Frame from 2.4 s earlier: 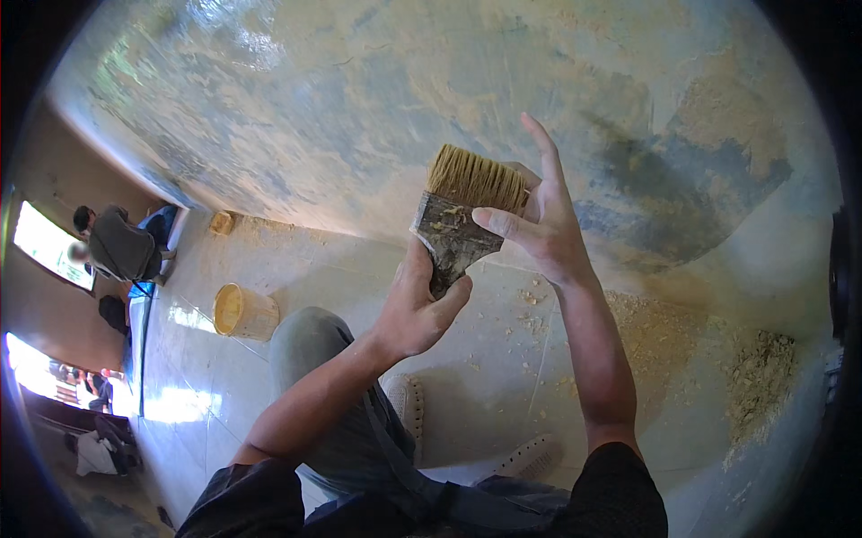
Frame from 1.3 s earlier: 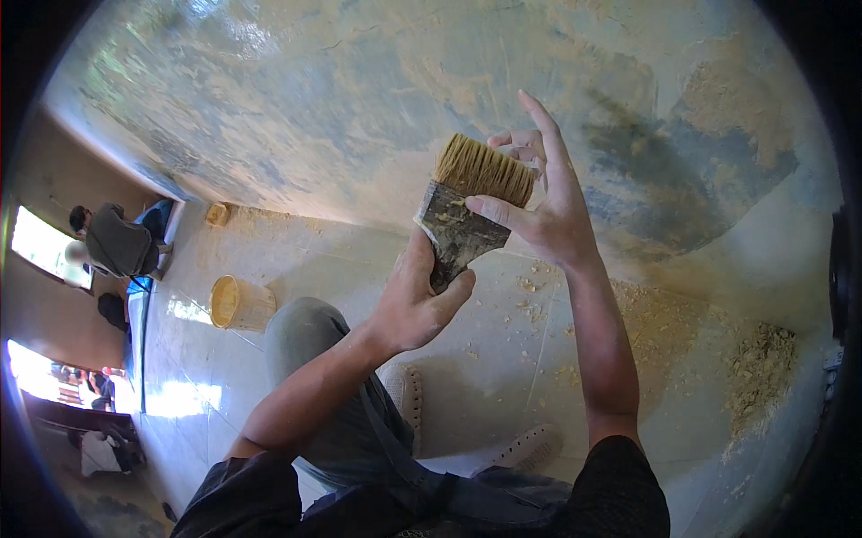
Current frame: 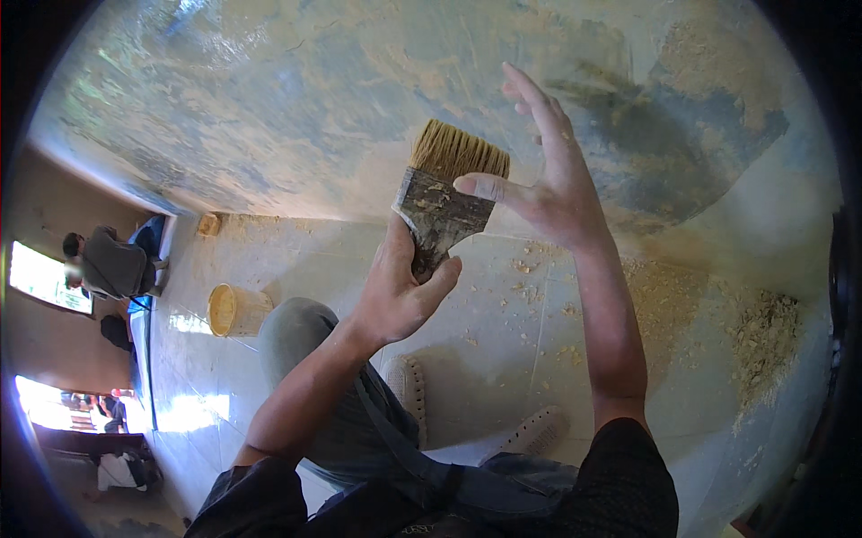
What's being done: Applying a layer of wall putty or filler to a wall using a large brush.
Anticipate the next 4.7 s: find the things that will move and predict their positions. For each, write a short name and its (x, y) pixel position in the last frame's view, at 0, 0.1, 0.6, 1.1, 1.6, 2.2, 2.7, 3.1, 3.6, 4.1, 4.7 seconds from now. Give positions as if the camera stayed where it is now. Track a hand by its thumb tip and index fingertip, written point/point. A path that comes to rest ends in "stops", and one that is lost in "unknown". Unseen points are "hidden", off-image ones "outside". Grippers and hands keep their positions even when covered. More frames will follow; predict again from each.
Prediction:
wide paintbrush with red-tipped handle: (443, 211) (441, 211) (417, 199) (422, 206) (408, 191) (420, 169) (408, 165) (388, 163) (325, 171) (332, 174) (335, 178)
left hand: (451, 261)/(426, 195) (451, 258)/(427, 193) (434, 228)/(411, 185) (441, 244)/(410, 190) (431, 245)/(403, 190) (459, 226)/(386, 173) (466, 225)/(364, 168) (457, 223)/(373, 184) (412, 210)/(349, 170) (420, 217)/(342, 172) (421, 220)/(351, 174)
right hand: (463, 188)/(516, 69) (459, 196)/(511, 73) (436, 238)/(471, 96) (433, 240)/(475, 102) (480, 212)/(486, 136) (465, 216)/(464, 199) (503, 216)/(499, 209) (476, 214)/(473, 210) (464, 212)/(452, 189) (472, 219)/(466, 213) (442, 225)/(428, 218)

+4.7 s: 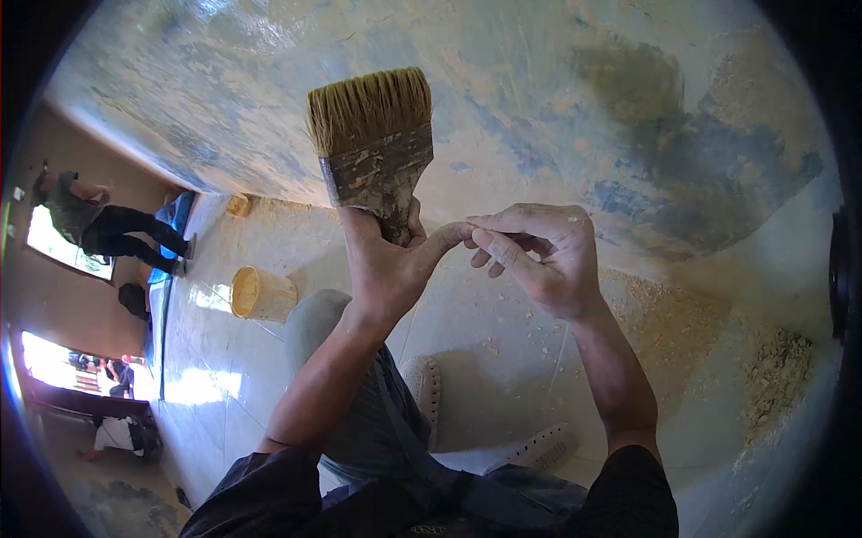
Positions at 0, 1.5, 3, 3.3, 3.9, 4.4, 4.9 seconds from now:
wide paintbrush with red-tipped handle: (380, 175) (413, 179) (558, 252) (681, 113) (725, 21) (546, 260) (538, 160)
left hand: (463, 226)/(396, 173) (458, 221)/(422, 192) unknown
right hand: (485, 235)/(471, 226) (486, 214)/(468, 236) (552, 247)/(544, 259) (669, 133)/(659, 129) (724, 46)/(689, 65) (537, 268)/(528, 285) (481, 172)/(481, 185)

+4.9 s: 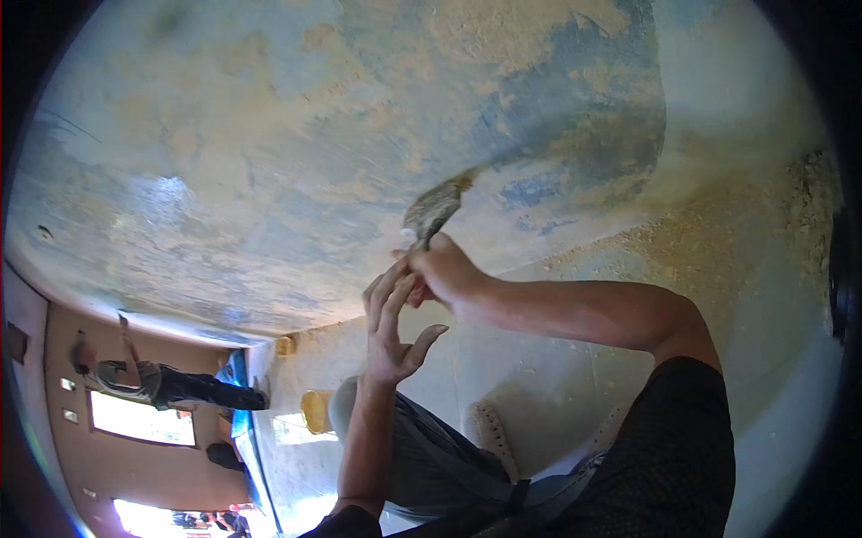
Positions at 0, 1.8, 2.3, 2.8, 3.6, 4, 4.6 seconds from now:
wide paintbrush with red-tipped handle: (431, 215) (273, 173) (256, 160) (236, 144) (242, 143) (261, 133) (298, 127)
left hand: (447, 324)/(417, 280) (389, 89)/(398, 118) (316, 83)/(332, 95) (383, 214)/(363, 191) (360, 188)/(343, 166) (382, 159)/(368, 152) (451, 172)/(437, 145)
right hand: (394, 252)/(402, 259) (248, 213)/(240, 142) (216, 165)/(208, 127) (256, 274)/(242, 229) (253, 242)/(238, 202) (264, 241)/(259, 205) (307, 260)/(319, 229)

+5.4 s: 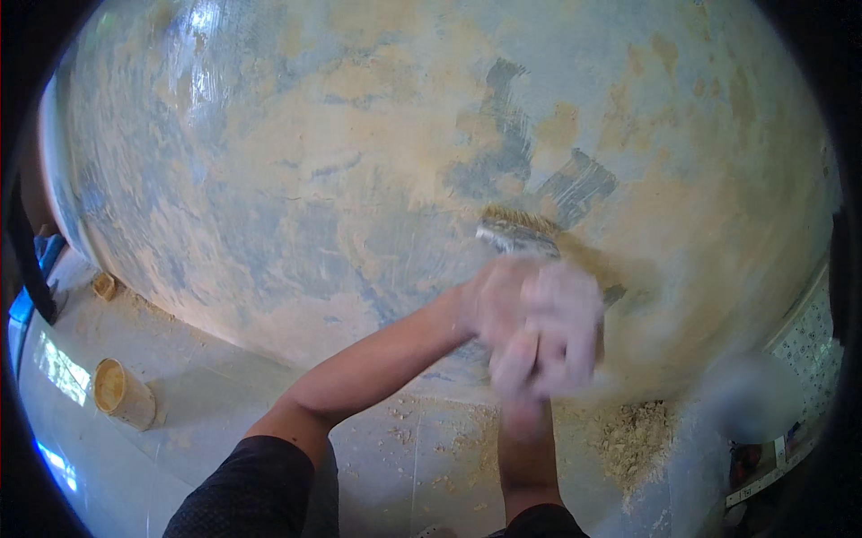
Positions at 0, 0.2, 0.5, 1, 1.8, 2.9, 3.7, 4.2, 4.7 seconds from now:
wide paintbrush with red-tipped handle: (517, 243) (528, 255) (540, 263) (519, 234) (518, 236) (529, 245) (545, 229) (512, 233) (470, 240)
left hand: (554, 349)/(558, 322) (576, 343)/(587, 304) (580, 353)/(584, 343) (561, 354)/(564, 332) (546, 349)/(551, 319) (517, 351)/(517, 330) (548, 348)/(550, 329) (549, 337)/(533, 322) (545, 355)/(511, 341)
right hand: (525, 345)/(542, 322) (526, 352)/(547, 330) (571, 414)/(578, 376) (537, 351)/(538, 317) (539, 354)/(536, 319) (524, 382)/(516, 369) (624, 312)/(610, 323) (563, 353)/(553, 309) (538, 355)/(542, 290)

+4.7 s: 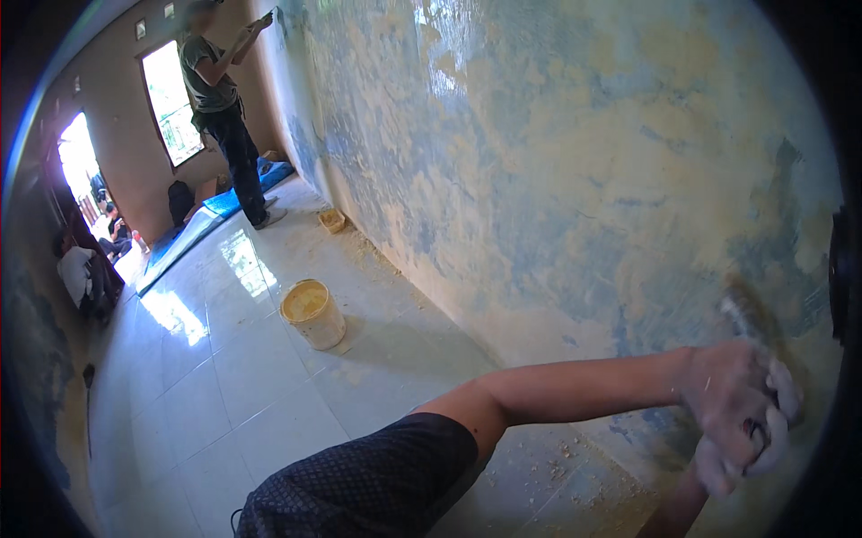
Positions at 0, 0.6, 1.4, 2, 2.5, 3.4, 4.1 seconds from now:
wide paintbrush with red-tipped handle: (742, 323) (738, 364) hidden (770, 409) (789, 412) (784, 457) (695, 503)
left hand: (744, 456)/(729, 432) (670, 532)/(696, 488) (705, 535)/outside (559, 461)/(567, 454) (589, 449)/(603, 434) (560, 448)/(574, 420) (559, 468)/(580, 433)
right hand: (739, 454)/(770, 394) (744, 436)/(715, 375) unknown

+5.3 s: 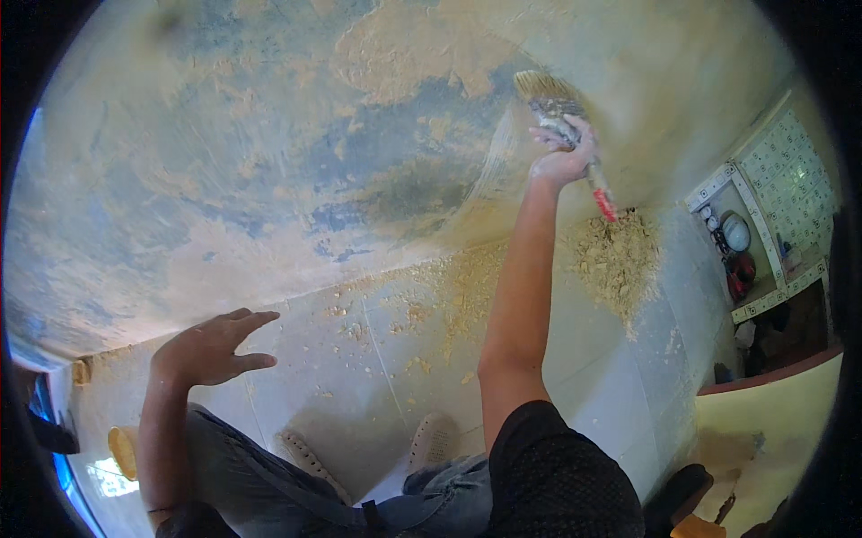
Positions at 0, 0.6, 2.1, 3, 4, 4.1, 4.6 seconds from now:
wide paintbrush with red-tipped handle: (555, 114) (538, 167) (542, 144) (478, 246) (507, 117) (486, 136) (477, 236)
left hand: (275, 362)/(271, 315) (283, 365)/(281, 316) (282, 355)/(281, 311) (283, 395)/(281, 333) (266, 392)/(263, 329) (257, 394)/(254, 332) (240, 417)/(239, 352)
right hand: (594, 127)/(566, 114) (566, 172)/(547, 167) (563, 156)/(554, 158) (483, 240)/(481, 242) (528, 125)/(528, 119) (499, 149)/(501, 141) (479, 233)/(479, 235)

